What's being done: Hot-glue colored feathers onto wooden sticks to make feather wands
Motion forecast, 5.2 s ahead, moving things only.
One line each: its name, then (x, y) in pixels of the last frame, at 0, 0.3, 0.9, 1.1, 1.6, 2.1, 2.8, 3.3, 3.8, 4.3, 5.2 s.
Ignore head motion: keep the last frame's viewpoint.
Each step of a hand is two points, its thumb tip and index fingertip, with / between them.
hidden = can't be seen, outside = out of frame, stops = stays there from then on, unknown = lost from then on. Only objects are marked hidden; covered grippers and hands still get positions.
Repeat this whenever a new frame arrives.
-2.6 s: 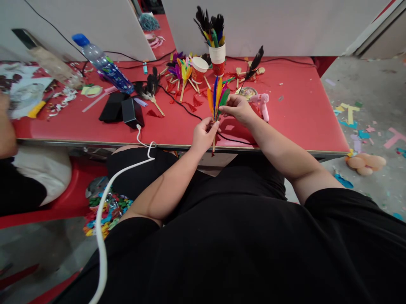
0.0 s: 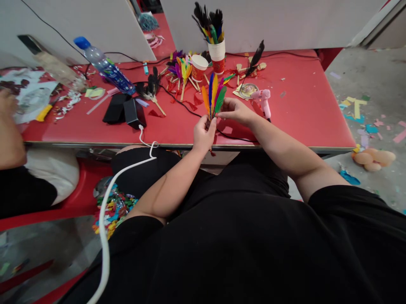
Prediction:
left hand: (218, 115)/(214, 125) (219, 117)/(218, 122) stops
right hand: (215, 118)/(215, 111) (214, 114)/(215, 111) (213, 115)/(216, 113) (216, 111)/(220, 110) (216, 110)/(221, 108) (215, 113)/(217, 109) (214, 110)/(220, 109) (217, 102)/(225, 103) (217, 103)/(223, 102) (217, 103)/(221, 103) (215, 107)/(220, 106)

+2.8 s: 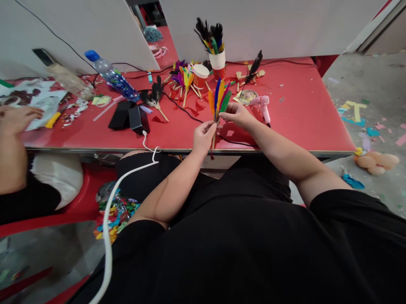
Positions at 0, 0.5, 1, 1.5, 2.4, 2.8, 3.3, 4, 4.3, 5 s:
multicolored feather wand: (216, 114) (219, 114) (218, 114) (217, 113) (217, 113) (215, 113) (169, 75) (176, 91) stops
left hand: (219, 121)/(218, 123) (222, 123)/(219, 124) (220, 122)/(218, 124) (219, 121)/(217, 124) (221, 122)/(219, 124) (218, 120)/(216, 125) (174, 74)/(174, 87) (195, 129)/(197, 129) (186, 137)/(187, 135) (186, 138)/(188, 136)
right hand: (215, 116)/(221, 115) (218, 109)/(226, 109) (217, 109)/(223, 108) (218, 110)/(222, 109) (216, 113)/(221, 112) (216, 115)/(221, 113) (211, 113)/(220, 119) (214, 125)/(219, 126) (219, 94)/(219, 94) (218, 70)/(220, 64)

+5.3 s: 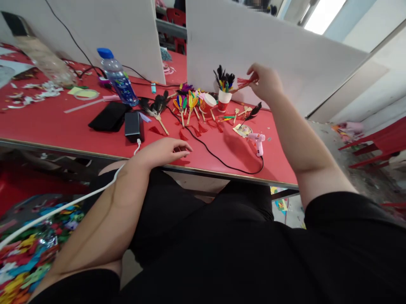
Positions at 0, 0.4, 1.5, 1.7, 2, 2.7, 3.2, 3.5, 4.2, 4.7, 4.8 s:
wooden stick with red tassel: (241, 86) (216, 141) (201, 155) (205, 158) (212, 165) (221, 165) (214, 156) (239, 132) (236, 124) (240, 126) (241, 127)
pink hot glue gun: (258, 140) (258, 140) (258, 140) (258, 140) (258, 140) (258, 140) (258, 140) (260, 136) (263, 128) stops
left hand: (188, 154)/(190, 153) (221, 147)/(218, 146) (207, 132)/(207, 149) (210, 137)/(212, 152) (217, 151)/(215, 163) (224, 165)/(224, 171) (217, 159)/(213, 166) (238, 136)/(232, 146) (239, 122)/(235, 133) (243, 126)/(241, 137) (244, 127)/(241, 138)
right hand: (245, 84)/(246, 82) (227, 155)/(236, 153) (221, 175)/(223, 175) (220, 162)/(221, 160) (218, 151)/(216, 152) (230, 153)/(219, 156) (257, 153)/(257, 159) unknown

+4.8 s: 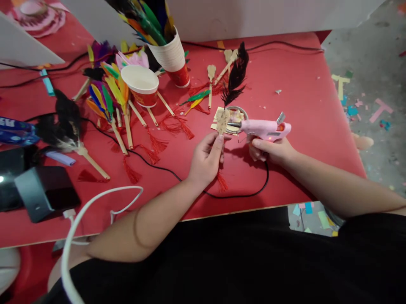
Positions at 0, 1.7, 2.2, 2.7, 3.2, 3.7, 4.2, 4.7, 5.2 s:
wooden stick with red tassel: (220, 135) (207, 155) stops
pink hot glue gun: (266, 129) (263, 129) (262, 130) (260, 132) (260, 133) (256, 133) (258, 134) (260, 137) (255, 138)
green and yellow feathers: (198, 99) outside outside hidden hidden hidden hidden hidden hidden
red and white paper cup: (142, 86) (142, 86) (142, 86) (142, 86) (142, 86) (142, 86) (107, 43) outside outside
left hand: (225, 133)/(229, 144) outside/(165, 5) (165, 11)/(152, 13) unknown
right hand: (250, 143)/(245, 144) (244, 140)/(229, 123) (243, 142)/(228, 127) (242, 145)/(226, 130) (243, 146)/(226, 130) (241, 147)/(224, 130) (241, 148)/(224, 130) (242, 151)/(223, 137) (239, 153)/(221, 137)

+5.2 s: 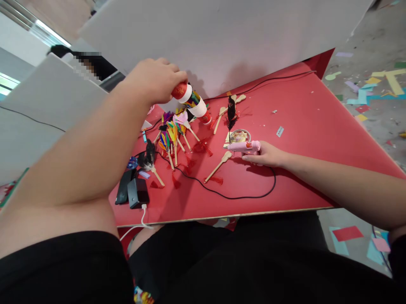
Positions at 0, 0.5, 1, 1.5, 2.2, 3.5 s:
wooden stick with red tassel: (219, 165) (219, 165) (219, 165) (219, 165) (217, 155) (226, 157)
pink hot glue gun: (245, 147) (244, 147) (245, 147) (251, 138) (258, 135) (262, 147)
red and white paper cup: (181, 91) (187, 94) (187, 94) (186, 105) stops
left hand: (189, 94)/(187, 88) (201, 101)/(197, 92) (183, 96)/(192, 83) (219, 134)/(216, 135) (219, 144)/(224, 148) (231, 152)/(238, 155)
right hand: (239, 160)/(230, 152) (240, 161)/(234, 157) (240, 161)/(237, 156) (243, 151)/(236, 140) (247, 146)/(252, 148) (247, 157)/(245, 155)

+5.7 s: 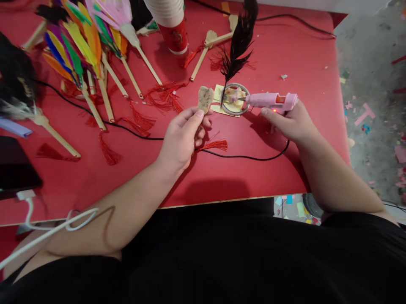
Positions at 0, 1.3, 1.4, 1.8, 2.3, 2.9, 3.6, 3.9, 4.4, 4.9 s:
wooden stick with red tassel: (202, 112) (208, 114) (210, 116) (218, 120) (219, 122) (222, 126) (222, 129) (222, 130) (223, 130) (222, 123)
pink hot glue gun: (271, 101) (279, 111) (281, 107) (265, 123) (260, 122) (264, 127) (268, 124) (269, 124) (272, 124) (277, 124)
left hand: (210, 103)/(208, 114) (214, 114)/(213, 123) (216, 113)/(215, 125) (227, 120)/(225, 134) (228, 121)/(223, 140) (222, 132)/(222, 146) (222, 136)/(223, 147) (222, 137)/(222, 147) (222, 138)/(224, 147) (221, 131)/(225, 143)
right hand: (255, 112)/(249, 105) (267, 126)/(253, 121) (270, 121)/(258, 120) (247, 137)/(237, 120) (241, 131)/(240, 127) (244, 126)/(248, 130) (248, 124)/(248, 124) (249, 123)/(249, 124) (249, 126)/(245, 125) (250, 128)/(246, 129)

